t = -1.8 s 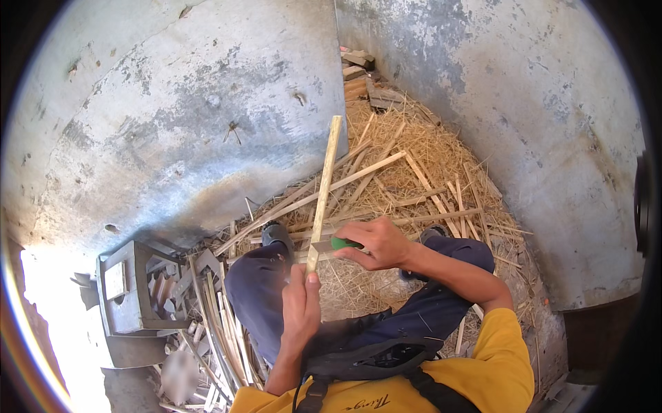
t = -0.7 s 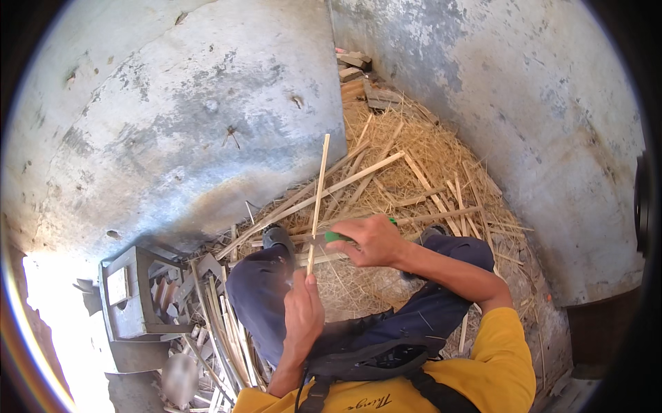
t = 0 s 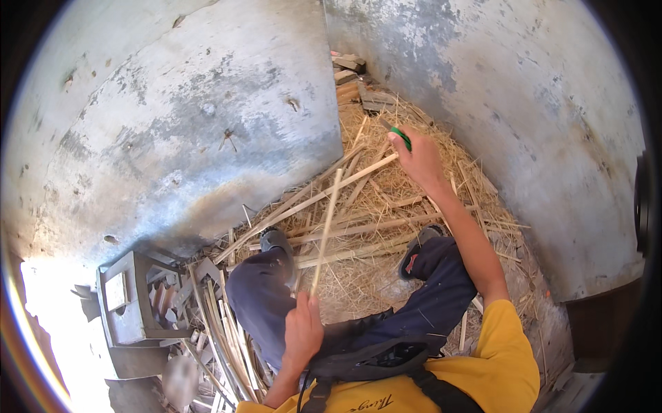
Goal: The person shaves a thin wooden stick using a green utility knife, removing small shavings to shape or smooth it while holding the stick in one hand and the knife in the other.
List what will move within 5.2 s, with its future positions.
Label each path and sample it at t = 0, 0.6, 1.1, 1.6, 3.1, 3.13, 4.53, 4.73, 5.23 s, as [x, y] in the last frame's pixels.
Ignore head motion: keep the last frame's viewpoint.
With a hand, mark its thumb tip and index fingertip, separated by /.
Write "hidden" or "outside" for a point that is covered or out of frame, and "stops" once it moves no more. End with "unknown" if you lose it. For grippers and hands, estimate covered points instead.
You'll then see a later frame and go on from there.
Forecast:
thin flat wooden stick: [316, 279] [316, 250] [317, 253] [318, 259] [319, 249] [319, 248] [316, 261] [319, 254] [316, 252]
green utility knife: [399, 135] [335, 241] [334, 245] [336, 241] [343, 241] [344, 242] [384, 163] [355, 218] [336, 242]
left hand: [316, 300]/[314, 301] [306, 267]/[325, 278] [311, 271]/[327, 282] [314, 275]/[324, 289] [323, 271]/[316, 272] [324, 270]/[316, 271] [318, 280]/[313, 284] [320, 275]/[320, 281] [316, 271]/[319, 275]
right hand: [389, 139]/[395, 143] [331, 253]/[333, 238] [331, 257]/[333, 242] [333, 251]/[333, 235] [341, 254]/[342, 240] [341, 255]/[342, 241] [375, 169]/[375, 167] [350, 228]/[351, 216] [333, 254]/[334, 239]

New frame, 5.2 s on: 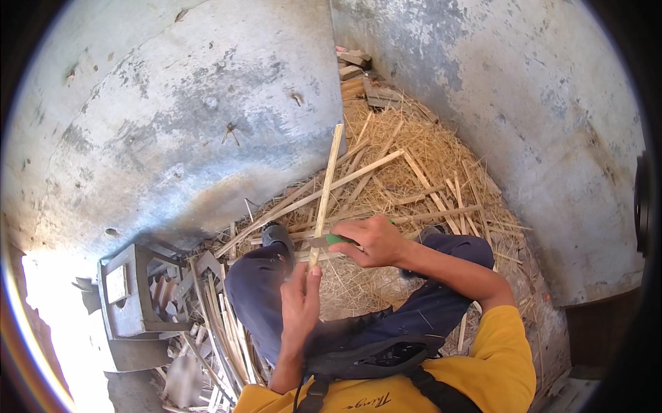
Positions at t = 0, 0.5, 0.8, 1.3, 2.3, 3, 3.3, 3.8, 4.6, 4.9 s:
thin flat wooden stick: [316, 249] [315, 250] [318, 273] [328, 250] [339, 245] [335, 250] [315, 240] [316, 237] [321, 256] [328, 270]
green utility knife: [336, 240] [342, 222] [427, 129] [393, 169] [390, 179] [386, 176] [359, 206] [338, 240] [360, 186] [400, 134]
left hand: [315, 268]/[318, 272] [315, 271]/[316, 276] [319, 292]/[315, 296] [334, 275]/[325, 276] [343, 258]/[336, 230] [339, 277]/[338, 267] [337, 269]/[324, 273] [335, 259]/[322, 265] [331, 274]/[320, 282] [333, 286]/[325, 293]
right hand: [333, 251]/[334, 236] [343, 218]/[348, 209] [407, 128]/[409, 134] [365, 184]/[365, 159] [360, 191]/[360, 179] [360, 188]/[359, 177] [352, 217]/[353, 205] [337, 251]/[335, 235] [354, 196]/[357, 182] [387, 139]/[390, 140]

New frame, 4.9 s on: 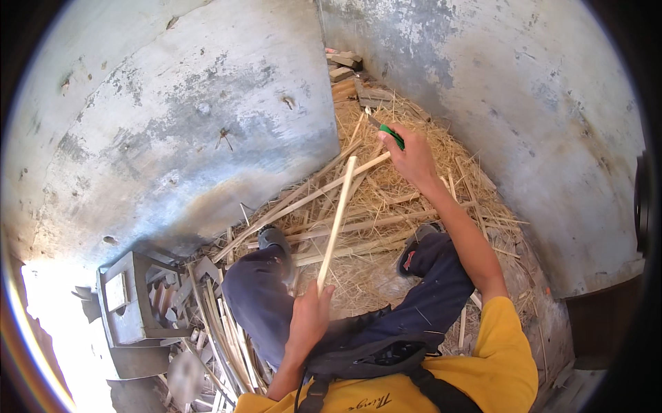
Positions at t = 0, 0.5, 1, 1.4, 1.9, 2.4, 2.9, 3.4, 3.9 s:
thin flat wooden stick: [324, 271] [311, 254] [310, 253] [311, 255] [312, 265] [313, 247] [310, 247] [306, 254] [313, 270]
green utility knife: [390, 133] [331, 234] [328, 245] [331, 238] [372, 160] [330, 251] [328, 252] [331, 232] [373, 145]
left hand: [329, 286]/[321, 294] [314, 269]/[319, 291] [317, 265]/[319, 279] [319, 271]/[317, 280] [321, 281]/[320, 288] [320, 269]/[316, 269] [317, 269]/[312, 267] [314, 267]/[310, 271] [318, 285]/[315, 288]
right hand: [377, 139]/[380, 140] [330, 244]/[332, 231] [327, 256]/[328, 241] [331, 239]/[334, 227] [368, 167]/[367, 166] [329, 263]/[326, 246] [326, 263]/[325, 247] [329, 242]/[330, 228] [363, 152]/[367, 149]

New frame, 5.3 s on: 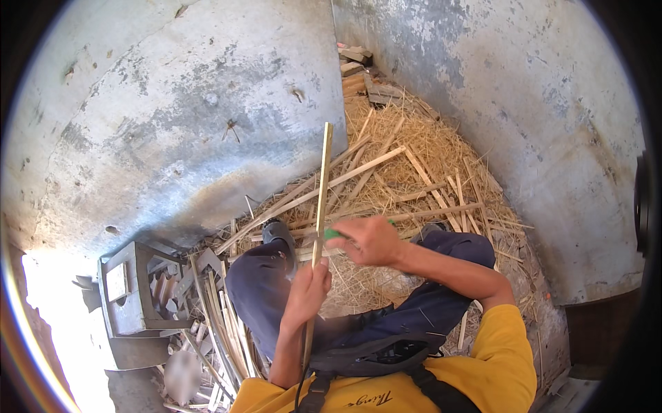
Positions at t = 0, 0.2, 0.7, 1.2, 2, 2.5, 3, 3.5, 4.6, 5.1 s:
thin flat wooden stick: [318, 246] [315, 248] [325, 269] [321, 253] [348, 236] [337, 218] [334, 218] [331, 221] [343, 238] [329, 228]
green utility knife: [334, 234] [334, 227] [381, 140] [387, 198] [399, 161] [385, 167] [354, 208] [351, 204] [428, 134] [361, 202]
left hand: [322, 260]/[324, 285] [320, 260]/[322, 286] [328, 288]/[327, 309] [314, 272]/[310, 294] [357, 247]/[360, 249] [337, 216]/[352, 228] [347, 226]/[344, 230] [348, 229]/[340, 233] [345, 240]/[348, 258] [327, 228]/[334, 251]
right hand: [331, 246]/[334, 232] [331, 239]/[335, 225] [372, 146]/[377, 147] [382, 210]/[382, 197] [370, 166]/[369, 155] [378, 174]/[378, 165] [354, 216]/[355, 203] [356, 213]/[355, 200] [420, 129]/[424, 128] [358, 210]/[362, 199]

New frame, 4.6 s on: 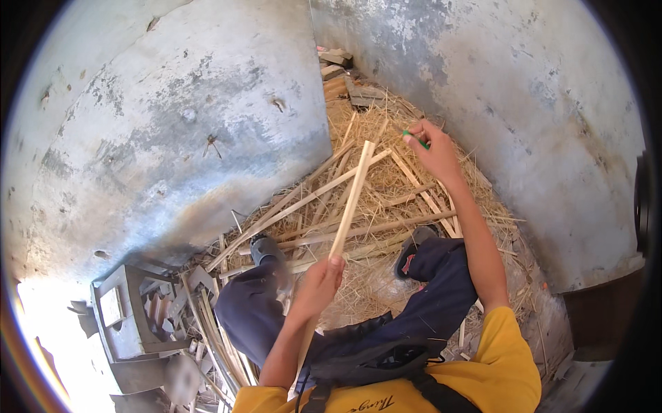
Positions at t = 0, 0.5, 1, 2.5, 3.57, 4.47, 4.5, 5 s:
thin flat wooden stick: [335, 254] [319, 246] [318, 248] [319, 250] [317, 253] [329, 257] stops
green utility knife: [416, 138] [351, 218] [338, 233] [397, 148] [336, 242] [380, 153] [388, 144] [387, 158]
left hand: [337, 256]/[341, 273] [317, 246]/[327, 268] [351, 272]/[324, 269] [341, 269]/[322, 275] [341, 267]/[317, 276] [349, 274]/[329, 284] [351, 275]/[331, 285] [351, 257]/[340, 270]
right hand: [407, 134]/[411, 133] [349, 226]/[352, 214] [339, 247]/[340, 232] [394, 154]/[398, 150] [335, 253]/[337, 241] [373, 155]/[381, 155] [381, 144]/[388, 146] [374, 164]/[374, 157]

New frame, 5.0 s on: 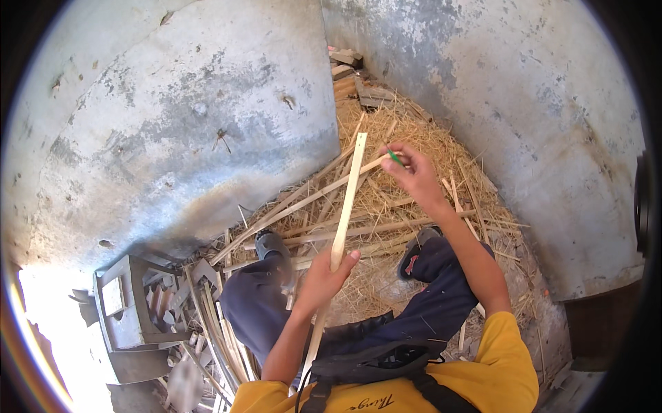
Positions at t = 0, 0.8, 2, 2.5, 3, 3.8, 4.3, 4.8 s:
green utility knife: [395, 157] [389, 177] [348, 236] [350, 230] [354, 221] [380, 183] [348, 233] [372, 179]
left hand: [356, 253]/[345, 266] [354, 252]/[344, 254] [349, 253]/[336, 264] [350, 255]/[331, 266] [350, 256]/[331, 267] [351, 249]/[337, 260] [340, 251]/[332, 258] [342, 262]/[336, 266]
right hand: [383, 162]/[383, 155] [368, 181]/[364, 183] [343, 247]/[347, 232] [346, 241]/[350, 227] [350, 232]/[354, 218] [375, 189]/[377, 181] [344, 244]/[348, 230] [365, 191]/[371, 184]

